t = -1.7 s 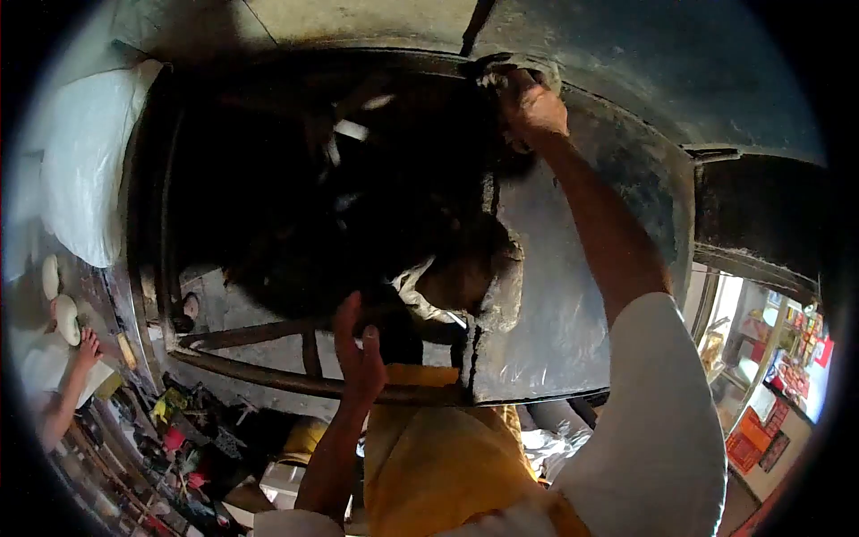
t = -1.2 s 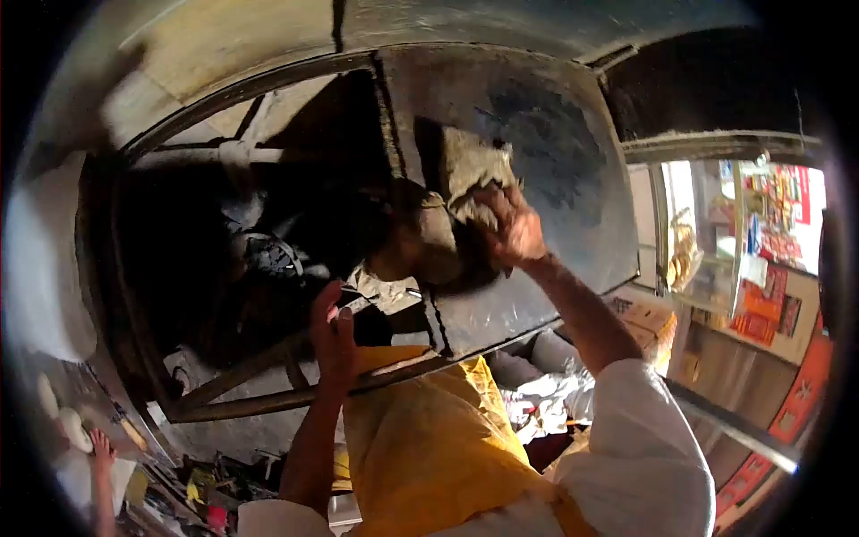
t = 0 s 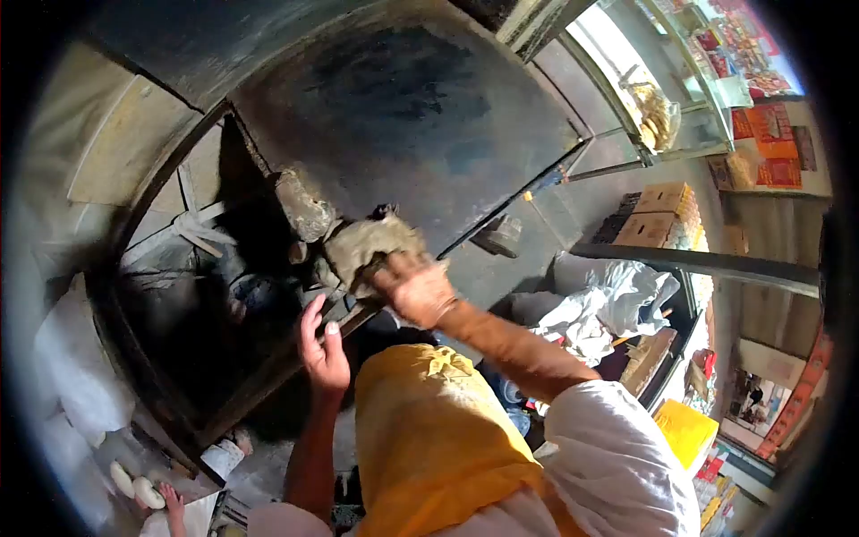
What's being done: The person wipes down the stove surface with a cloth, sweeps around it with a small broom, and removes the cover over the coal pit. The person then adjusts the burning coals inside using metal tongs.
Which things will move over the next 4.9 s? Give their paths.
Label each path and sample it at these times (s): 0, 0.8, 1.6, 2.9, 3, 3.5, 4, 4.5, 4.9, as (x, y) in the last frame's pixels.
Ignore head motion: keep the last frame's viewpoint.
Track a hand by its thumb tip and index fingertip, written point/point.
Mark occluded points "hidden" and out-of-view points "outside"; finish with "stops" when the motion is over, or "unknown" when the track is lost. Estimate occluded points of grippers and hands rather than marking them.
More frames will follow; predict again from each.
dirty grey-beige cloth: (369, 251) (352, 87) (495, 57) (375, 14) (297, 58) (365, 8) (522, 73) (323, 40) (319, 40)
left hand: (329, 325)/(320, 298) (317, 163)/(279, 142) (328, 151)/(285, 141) (325, 147)/(281, 133) (326, 156)/(285, 140) (321, 168)/(282, 150) (321, 159)/(277, 148) (321, 168)/(284, 158) (322, 162)/(285, 151)
right hand: (393, 301)/(375, 270) (364, 119)/(364, 103) (494, 111)/(501, 91) (375, 42)/(387, 34) (313, 84)/(320, 75) (324, 76)/(319, 66) (531, 98)/(532, 83) (336, 71)/(344, 60) (342, 63)/(343, 54)

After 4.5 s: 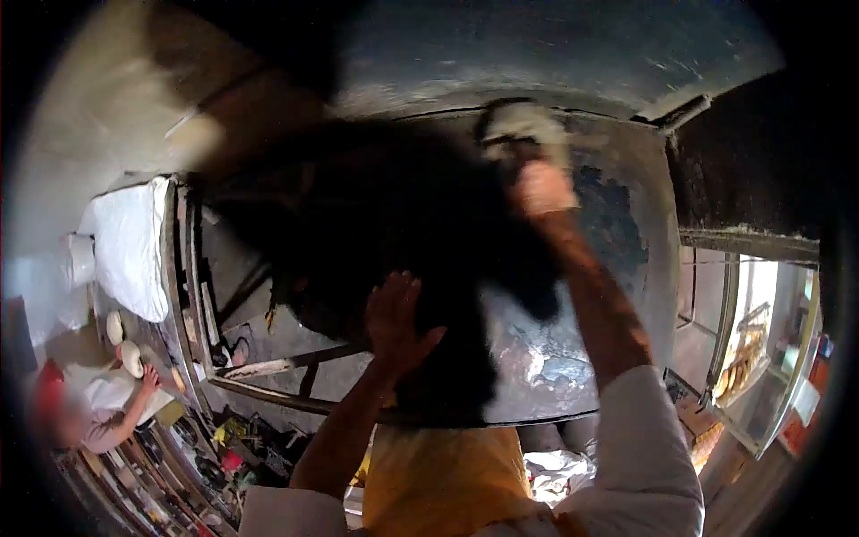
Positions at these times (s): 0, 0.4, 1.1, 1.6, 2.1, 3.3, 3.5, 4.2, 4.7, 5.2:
dirty grey-beige cloth: (526, 137) (521, 131) (499, 394) (467, 486) (466, 524) hidden hidden hidden hidden hidden
left hand: (437, 328)/(411, 284) (440, 329)/(414, 288) (374, 360)/(351, 320) (327, 470)/(319, 457) (319, 470)/(317, 461) (279, 459)/(279, 451) (282, 457)/(281, 449) (311, 406)/(312, 400) (312, 399)/(311, 384) (313, 400)/(310, 387)
right hand: (518, 188)/(533, 178) (529, 179)/(536, 169) (469, 419)/(483, 406) (458, 493)/(468, 480) (461, 526)/(471, 521) (392, 477)/(398, 468) (408, 496)/(410, 493) (433, 422)/(433, 415) (467, 350)/(469, 344) (474, 380)/(468, 377)

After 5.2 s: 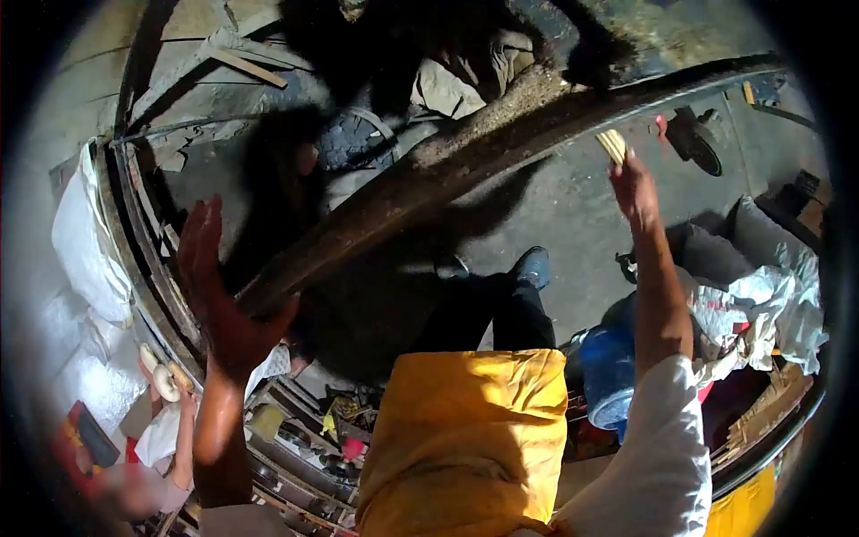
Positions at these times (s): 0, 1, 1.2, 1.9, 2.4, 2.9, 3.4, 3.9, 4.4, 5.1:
small straw hand broom: (611, 144) outside (662, 479) (191, 437) (156, 370) (202, 394) outside (216, 418) (137, 299) (155, 289)
left hand: (287, 277)/(215, 208) (339, 471)/(283, 446) (359, 442)/(338, 407) (269, 505)/(259, 465) (194, 418)/(193, 394) (244, 447)/(247, 415) (351, 481)/(295, 466) (288, 488)/(275, 466) (173, 364)/(182, 359) (176, 331)/(169, 323)
right hand: (631, 151)/(618, 151) outside/(609, 535) (569, 536)/(587, 498) (277, 521)/(244, 496) (219, 456)/(226, 430) (238, 477)/(244, 441) outside/(240, 509) outside/(326, 503) (172, 428)/(178, 372) (216, 269)/(201, 224)

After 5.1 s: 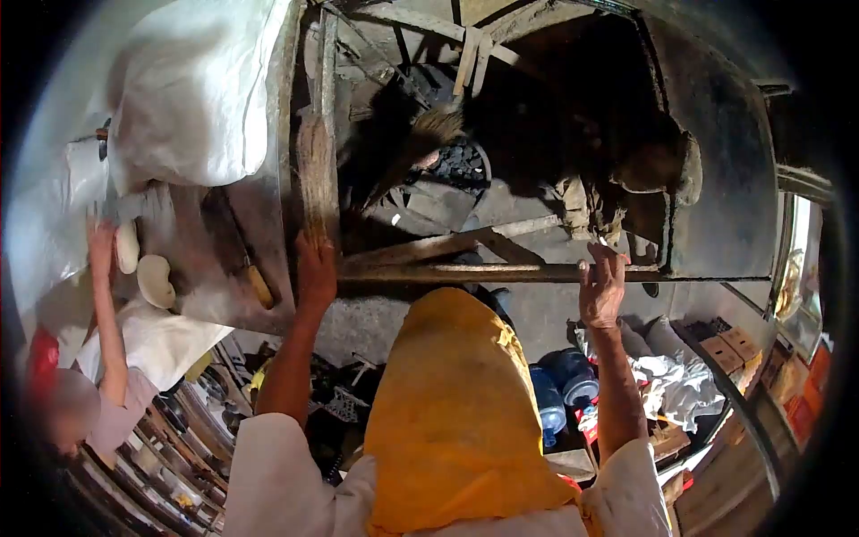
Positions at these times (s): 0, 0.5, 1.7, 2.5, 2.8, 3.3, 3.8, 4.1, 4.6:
small straw hand broom: (315, 188) (318, 200) (598, 206) (599, 221) (600, 215) (603, 226) (604, 216) (593, 207) (598, 210)
left hand: (326, 244)/(305, 229) (339, 270)/(316, 254) (382, 357)/(376, 346) (412, 367)/(405, 357) (415, 367)/(408, 353) (416, 371)/(410, 359) (411, 381)/(404, 366) (428, 326)/(431, 304) (396, 174)/(397, 148)
right hand: (585, 264)/(593, 247) (571, 321)/(580, 301) (584, 267)/(604, 248) (589, 282)/(610, 267) (586, 276)/(606, 264) (588, 285)/(606, 271) (588, 278)/(614, 251) (584, 273)/(605, 258) (585, 272)/(604, 266)

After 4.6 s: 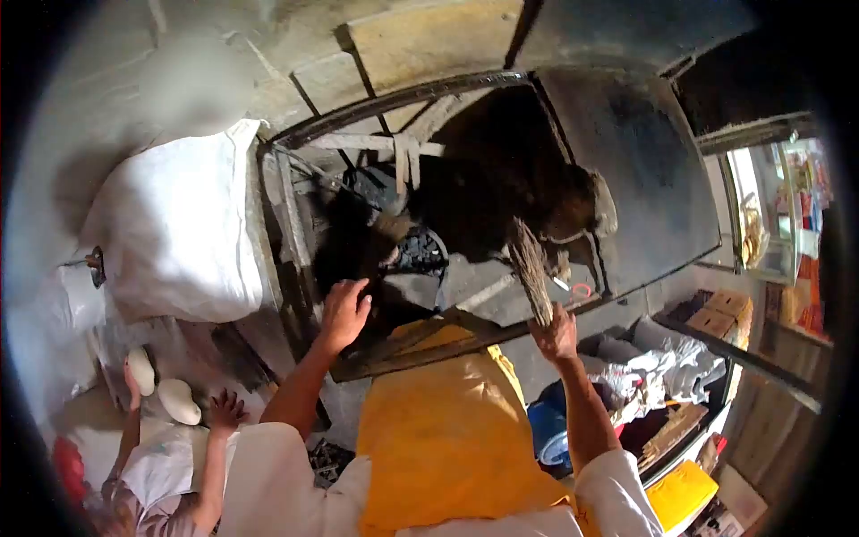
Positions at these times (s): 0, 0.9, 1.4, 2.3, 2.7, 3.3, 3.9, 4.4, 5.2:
small straw hand broom: (532, 273) (525, 276) (518, 307) (326, 400) (286, 377) (376, 396) (432, 413) (429, 439) (453, 440)
left hand: (368, 297)/(364, 277) (352, 303)/(332, 273) (490, 419)/(476, 392) (342, 446)/(331, 424) (310, 416)/(299, 407) (368, 436)/(356, 414) (408, 435)/(412, 413) (412, 459)/(413, 449) (434, 456)/(438, 448)
right hand: (533, 324)/(548, 314) (536, 320)/(548, 299) (530, 358)/(531, 334) (473, 412)/(472, 399) (469, 443)/(476, 430) (484, 459)/(490, 452) (466, 502)/(456, 505) (455, 506)/(454, 504) (449, 501)/(450, 498)

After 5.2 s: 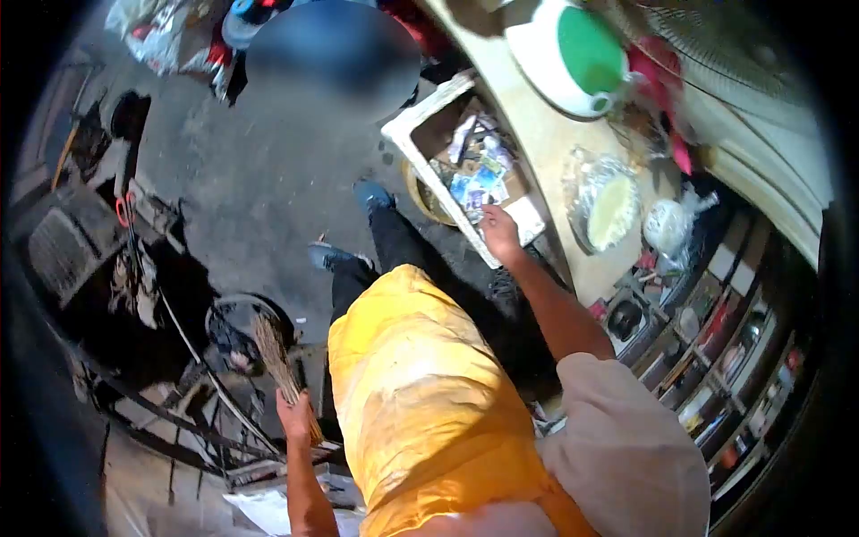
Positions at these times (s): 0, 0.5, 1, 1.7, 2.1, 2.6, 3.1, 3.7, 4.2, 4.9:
small straw hand broom: (279, 369) (237, 387) (229, 381) (201, 332) (205, 387) (269, 482) (288, 473) (256, 476) (291, 486) (277, 485)
long metal tongs: hidden hidden hidden hidden hidden (106, 407) (131, 445) (134, 434) (137, 424) (132, 420)
left hand: (306, 394)/(296, 387) (264, 412)/(251, 404) (255, 402)/(247, 394) (230, 363)/(222, 353) (234, 410)/(223, 398) (269, 480)/(278, 475) (296, 467)/(302, 470) (266, 474)/(271, 479) (285, 478)/(298, 492) (286, 471)/(289, 490)
right hand: (482, 221)/(482, 211) (447, 298)/(439, 277) (381, 210)/(380, 191) unknown

